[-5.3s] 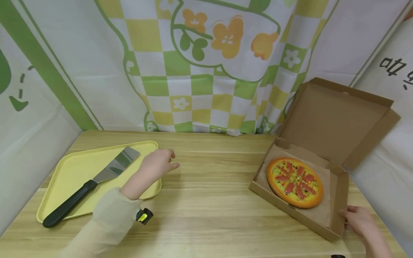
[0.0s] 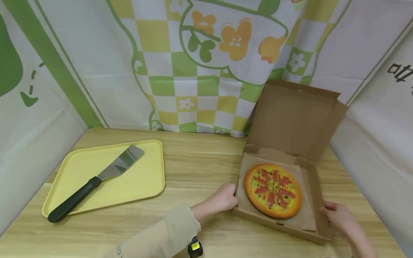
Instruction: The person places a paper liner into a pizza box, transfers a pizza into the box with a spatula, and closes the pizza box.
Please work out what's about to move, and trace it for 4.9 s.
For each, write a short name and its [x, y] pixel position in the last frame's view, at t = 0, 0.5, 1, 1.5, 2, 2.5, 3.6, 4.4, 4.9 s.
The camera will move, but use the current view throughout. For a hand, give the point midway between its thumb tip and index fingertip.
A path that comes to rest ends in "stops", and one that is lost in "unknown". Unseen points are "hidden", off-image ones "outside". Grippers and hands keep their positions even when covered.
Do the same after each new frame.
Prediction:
brown cardboard pizza box: [286, 163] [279, 165] [275, 166] [272, 169] stops
left hand: [229, 197] [226, 198] [221, 198] [215, 200] [213, 194] [223, 162] [231, 136] [237, 135] [238, 134]

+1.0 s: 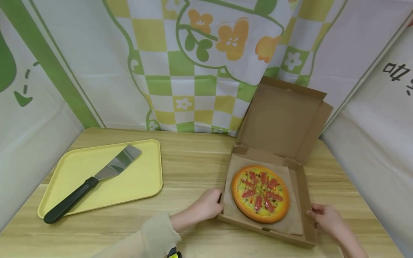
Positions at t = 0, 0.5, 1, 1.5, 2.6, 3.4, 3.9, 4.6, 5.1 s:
left hand: [219, 198] [212, 199] [211, 193] [220, 161] [229, 135] [235, 134] stops

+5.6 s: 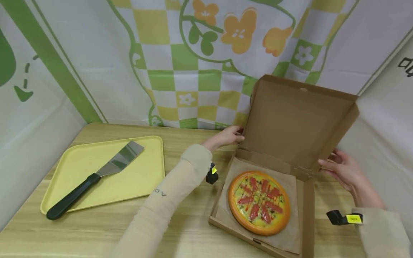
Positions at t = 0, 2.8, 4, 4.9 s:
brown cardboard pizza box: [276, 168] [272, 197] [270, 197] [265, 188]
left hand: [238, 134] [232, 148] [230, 150] [227, 145]

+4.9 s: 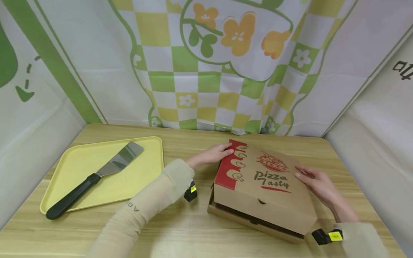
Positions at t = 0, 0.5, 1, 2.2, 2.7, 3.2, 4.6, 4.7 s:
brown cardboard pizza box: [263, 188] [260, 182] stops
left hand: [227, 146] [224, 143] [225, 147] [221, 160] [220, 165] [217, 177] [215, 185] [215, 185]
right hand: [288, 168] [284, 164] [285, 166] [286, 182] [285, 190] [284, 200] [282, 206] [282, 206]

